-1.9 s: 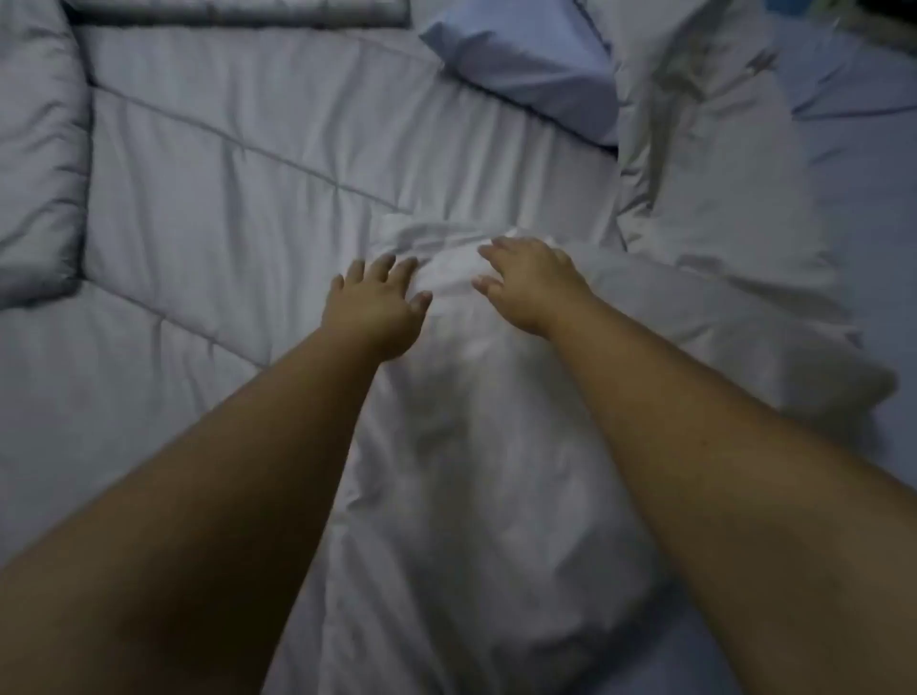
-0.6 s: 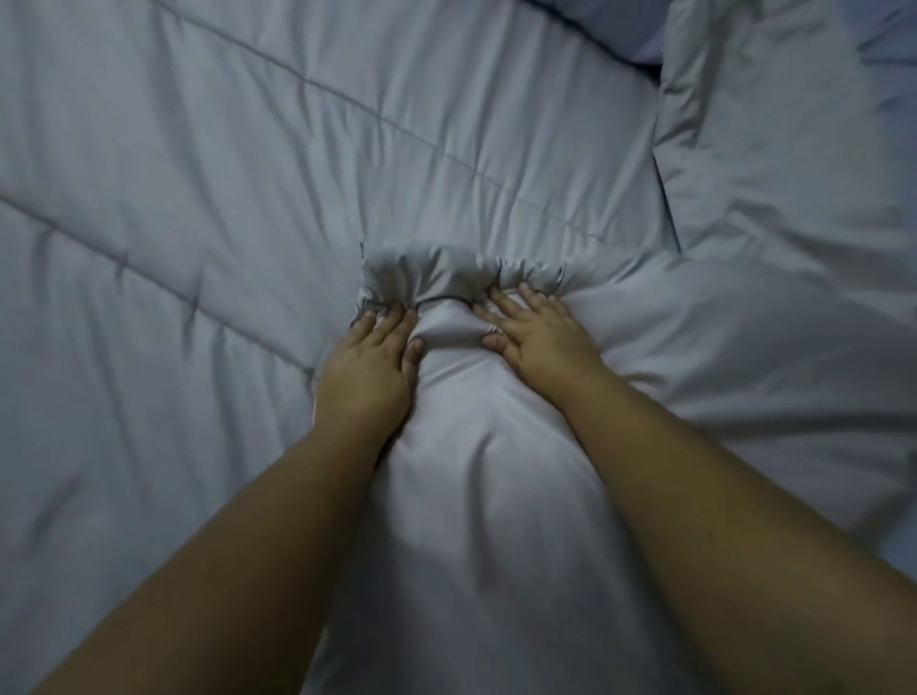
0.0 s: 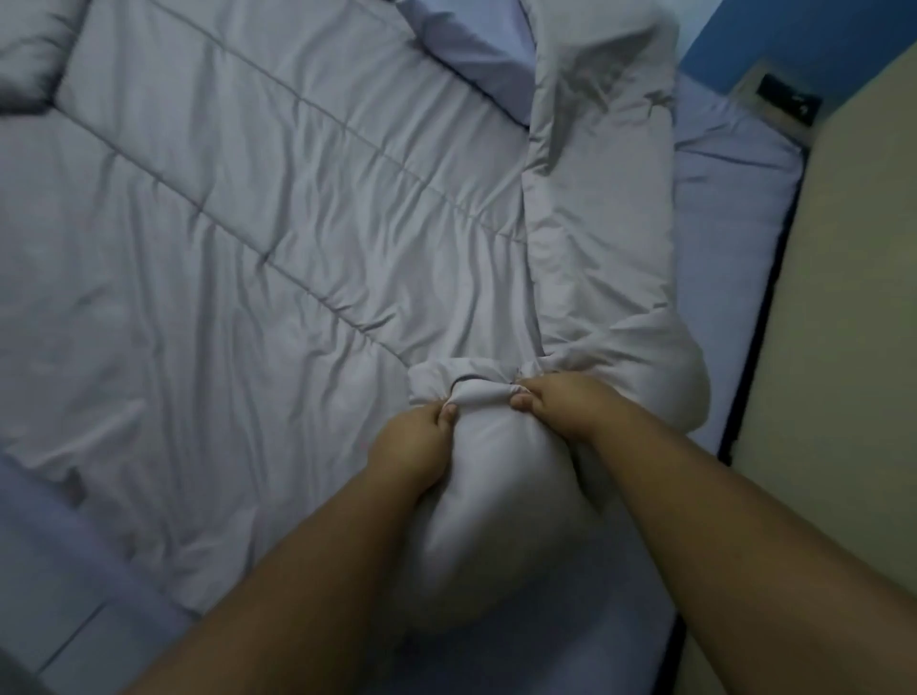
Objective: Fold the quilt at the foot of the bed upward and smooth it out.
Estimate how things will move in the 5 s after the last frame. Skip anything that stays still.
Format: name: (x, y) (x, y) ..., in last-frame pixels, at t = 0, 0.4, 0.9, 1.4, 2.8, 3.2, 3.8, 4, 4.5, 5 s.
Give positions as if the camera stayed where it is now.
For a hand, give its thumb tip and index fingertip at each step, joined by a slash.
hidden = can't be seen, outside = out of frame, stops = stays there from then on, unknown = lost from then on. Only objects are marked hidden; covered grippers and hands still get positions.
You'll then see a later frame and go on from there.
grey quilt: (315, 236) (348, 302) (389, 342) (401, 376) (464, 373) (476, 380) (474, 389) (466, 392) (463, 392) (448, 385)
left hand: (452, 402)/(448, 410) (595, 580)/(576, 589) outside/(638, 690) (579, 547)/(578, 504) (579, 529)/(568, 471) (575, 525)/(568, 470) (573, 525)/(566, 472) (573, 525)/(566, 472) (572, 526)/(567, 474) (578, 531)/(568, 477)
right hand: (512, 396)/(511, 394) (650, 576)/(646, 554) (648, 615)/(632, 593) (666, 619)/(659, 582) (662, 680)/(669, 629) (636, 661)/(655, 648) (635, 666)/(661, 650) (630, 687)/(648, 671) (622, 614)/(647, 591) (612, 523)/(623, 499)

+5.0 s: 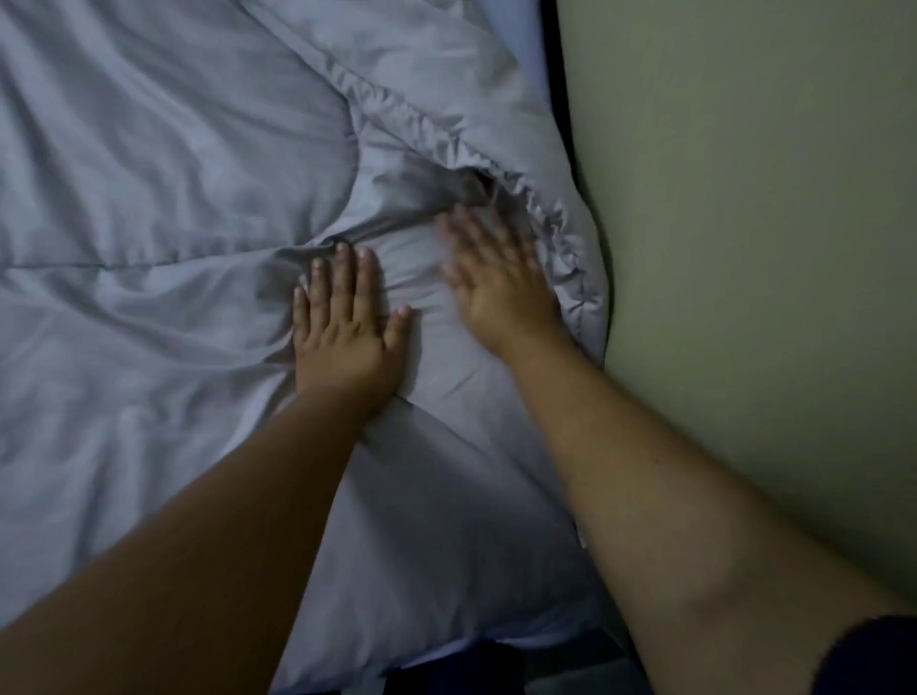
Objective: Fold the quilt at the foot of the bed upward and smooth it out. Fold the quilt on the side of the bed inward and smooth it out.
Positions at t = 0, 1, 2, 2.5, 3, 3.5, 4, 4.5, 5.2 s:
grey quilt: (251, 244) (138, 254) outside outside outside outside outside outside outside
left hand: (401, 307)/(358, 250) (373, 350)/(349, 289) unknown
right hand: (449, 263)/(451, 226) (433, 388)/(471, 362) unknown

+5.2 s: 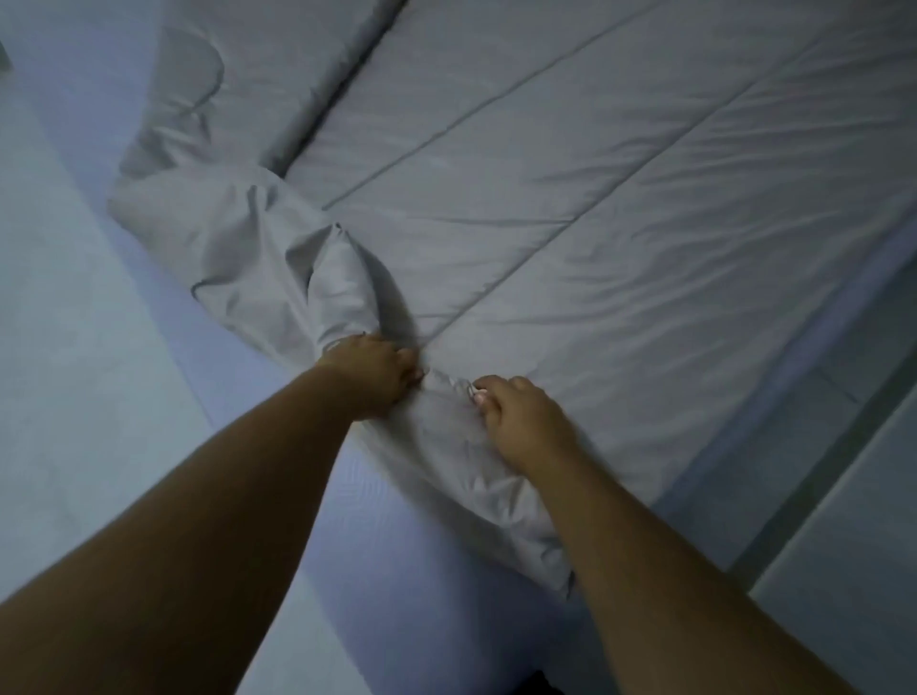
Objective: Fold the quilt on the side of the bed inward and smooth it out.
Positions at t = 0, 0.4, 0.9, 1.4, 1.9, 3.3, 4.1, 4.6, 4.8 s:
grey quilt: (502, 201) (497, 243) (431, 332) (450, 351) (462, 338) (542, 167) (542, 167) (542, 167) (355, 41)
left hand: (423, 367)/(409, 364) (348, 490)/(351, 467) (282, 627)/(298, 597) (273, 499)/(293, 517) (247, 467)/(271, 483) (195, 151)/(175, 169) (252, 1)/(251, 22) outside outside
right hand: (481, 395)/(476, 388) (395, 541)/(398, 530) outside outside (333, 541)/(350, 502) (268, 169)/(296, 172) (292, 25)/(317, 38) outside outside

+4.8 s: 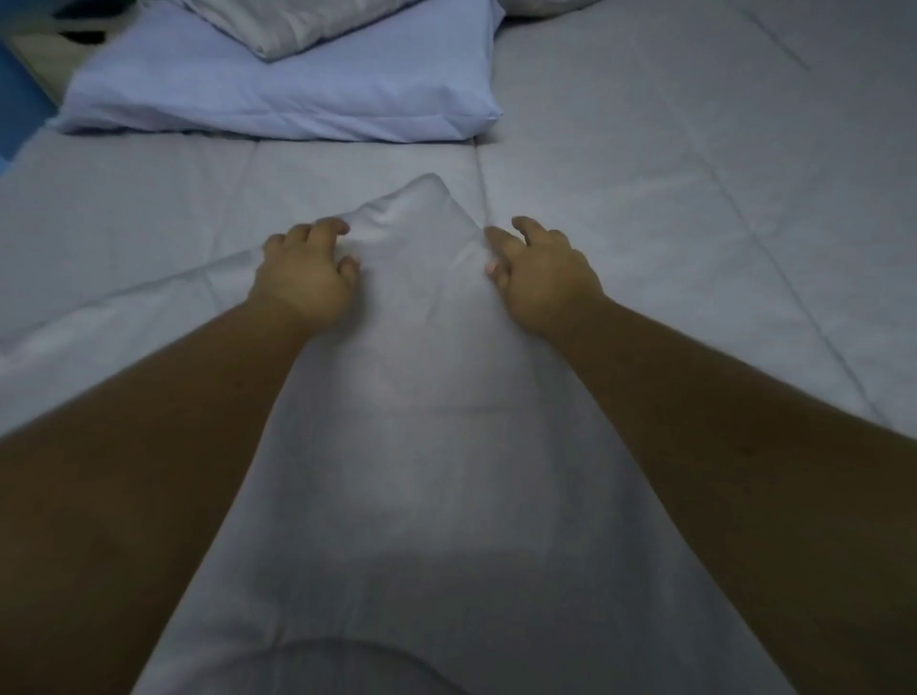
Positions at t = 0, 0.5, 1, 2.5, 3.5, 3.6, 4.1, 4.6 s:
grey quilt: (487, 330) (498, 348) (466, 340) outside outside outside outside outside
left hand: (349, 257)/(338, 234) (359, 264)/(361, 228) (302, 391)/(313, 351) outside outside outside outside outside
right hand: (494, 258)/(492, 223) (486, 296)/(483, 263) (458, 409)/(450, 368) outside outside outside outside outside

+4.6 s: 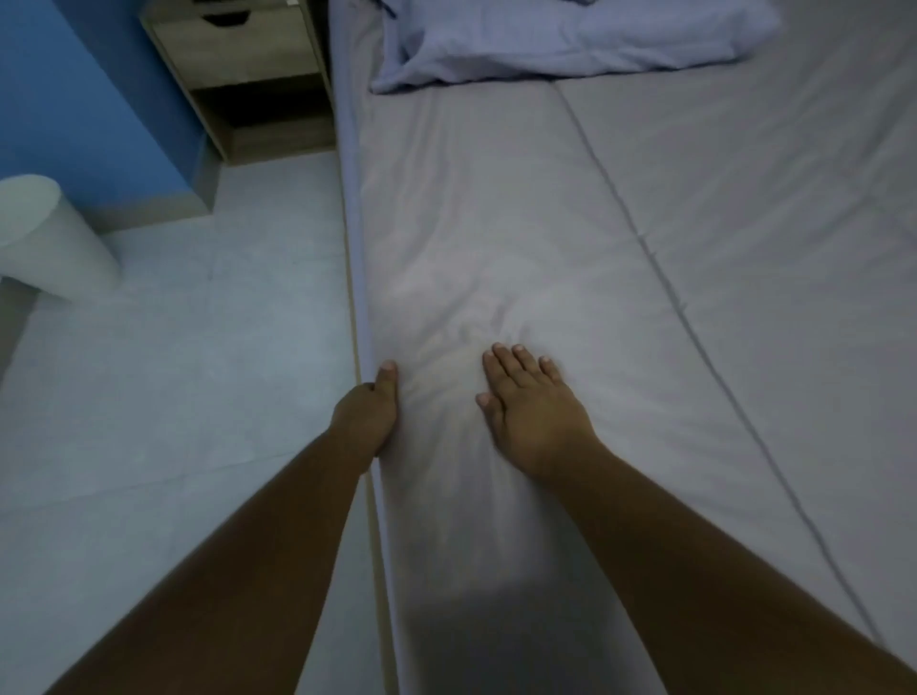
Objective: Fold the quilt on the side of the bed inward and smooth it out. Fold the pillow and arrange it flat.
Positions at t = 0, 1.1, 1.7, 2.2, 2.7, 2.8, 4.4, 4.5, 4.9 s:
grey quilt: (659, 315) (554, 160) outside outside outside outside outside outside outside
left hand: (389, 355)/(383, 395) (373, 160)/(366, 187) outside outside outside outside unknown
right hand: (480, 387)/(487, 347) (454, 176)/(478, 154) (512, 21)/(517, 18) outside outside outside outside outside outside

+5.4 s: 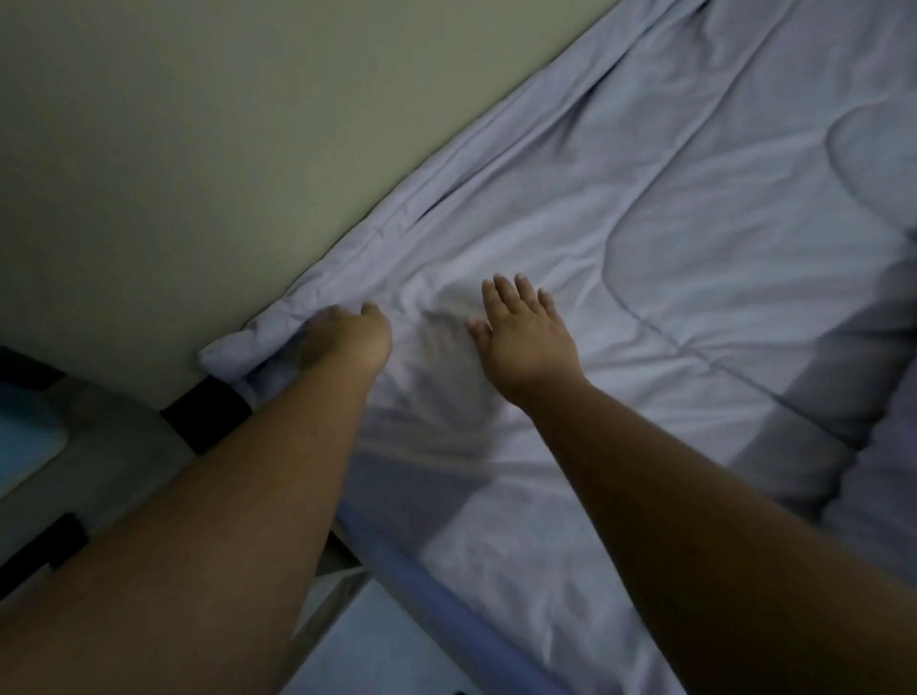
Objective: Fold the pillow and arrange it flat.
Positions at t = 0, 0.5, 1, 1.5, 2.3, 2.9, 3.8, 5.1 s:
lavender pillow: (881, 494) (881, 494) (881, 494) (883, 475) (877, 585) (871, 571) (879, 599) (634, 273)
left hand: (356, 301)/(325, 315) (738, 240)/(666, 223) outside outside outside/(881, 467) outside outside (710, 35)/(649, 65)
right hand: (474, 313)/(488, 275) (909, 298)/(916, 252) outside outside outside outside outside (902, 252)/(881, 286)

